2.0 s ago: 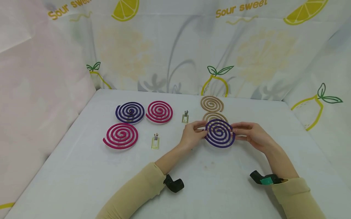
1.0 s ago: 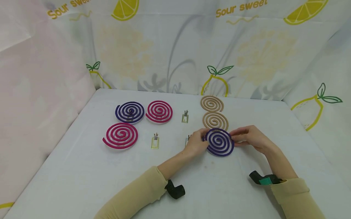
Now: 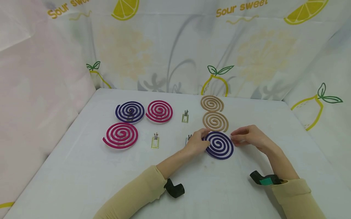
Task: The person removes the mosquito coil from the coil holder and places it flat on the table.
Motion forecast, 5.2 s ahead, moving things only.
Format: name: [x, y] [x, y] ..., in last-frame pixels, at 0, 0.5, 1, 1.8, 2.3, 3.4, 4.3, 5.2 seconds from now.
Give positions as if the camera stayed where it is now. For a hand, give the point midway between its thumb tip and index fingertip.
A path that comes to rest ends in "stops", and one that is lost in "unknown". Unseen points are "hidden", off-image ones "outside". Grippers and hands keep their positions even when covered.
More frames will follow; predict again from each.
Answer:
left hand: [207, 136] [206, 136] [205, 137] [205, 134] [190, 108] [138, 92] [145, 101] [145, 102]
right hand: [229, 137] [229, 136] [228, 135] [229, 133] [227, 123] [174, 92] [170, 105] [169, 109]

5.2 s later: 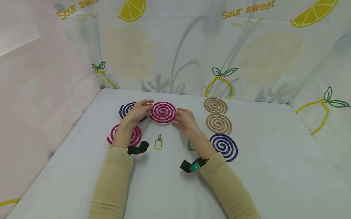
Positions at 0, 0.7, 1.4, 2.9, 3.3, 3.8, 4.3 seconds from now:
pink mosquito coil: [163, 113] [163, 112] [164, 109] [176, 103] [178, 103] [181, 102] [187, 100]
left hand: [149, 103] [150, 103] [149, 102] [159, 100] [162, 100] [166, 101] [171, 101]
right hand: [173, 111] [173, 110] [176, 107] [186, 102] [189, 101] [192, 100] [198, 97]

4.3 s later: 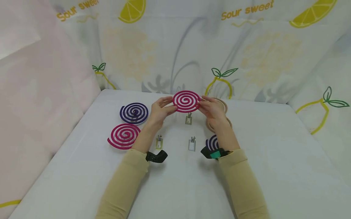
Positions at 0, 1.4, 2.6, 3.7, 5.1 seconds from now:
pink mosquito coil: [186, 101] [225, 98] [241, 102] [243, 109] [240, 109]
left hand: [171, 102] [210, 102] [226, 106] [231, 113] [231, 113]
right hand: [198, 98] [236, 97] [252, 101] [251, 109] [251, 105]

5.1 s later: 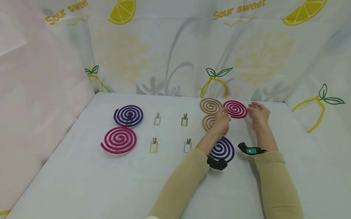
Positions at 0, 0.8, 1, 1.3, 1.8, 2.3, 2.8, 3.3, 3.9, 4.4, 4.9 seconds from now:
left hand: [226, 113] [216, 109] [207, 107] [193, 107] [172, 112] [142, 113] [115, 109] [104, 125] [107, 131] stops
right hand: [247, 104] [234, 91] [230, 91] [220, 92] [208, 96] [180, 103] [153, 103] [137, 120] [131, 133] [130, 136] [130, 137]

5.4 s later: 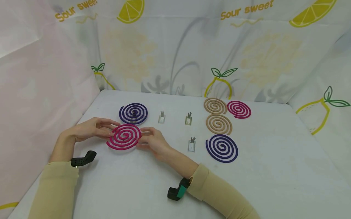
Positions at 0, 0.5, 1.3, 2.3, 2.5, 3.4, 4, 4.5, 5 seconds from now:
pink mosquito coil: [124, 136] [125, 136] [127, 131] [141, 120] [143, 119] [151, 119] [168, 120] [181, 122] [193, 125]
left hand: [112, 130] [112, 130] [114, 124] [126, 115] [128, 114] [135, 114] [152, 116] [166, 118] [178, 119]
right hand: [136, 135] [136, 134] [139, 127] [153, 114] [155, 113] [163, 113] [179, 116] [193, 119] [205, 120]

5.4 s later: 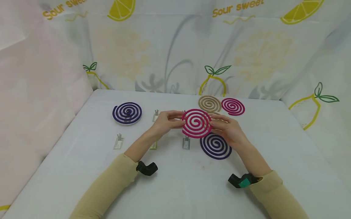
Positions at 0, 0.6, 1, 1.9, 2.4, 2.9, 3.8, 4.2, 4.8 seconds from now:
pink mosquito coil: [196, 123] [208, 121] [214, 119] [225, 116] [229, 116] [233, 118] [240, 125] stops
left hand: [182, 118] [193, 116] [200, 115] [210, 113] [214, 112] [216, 116] [227, 125] [229, 126] [231, 128]
right hand: [208, 118] [219, 116] [225, 114] [238, 111] [242, 111] [245, 113] [251, 119] [253, 119] [254, 119]

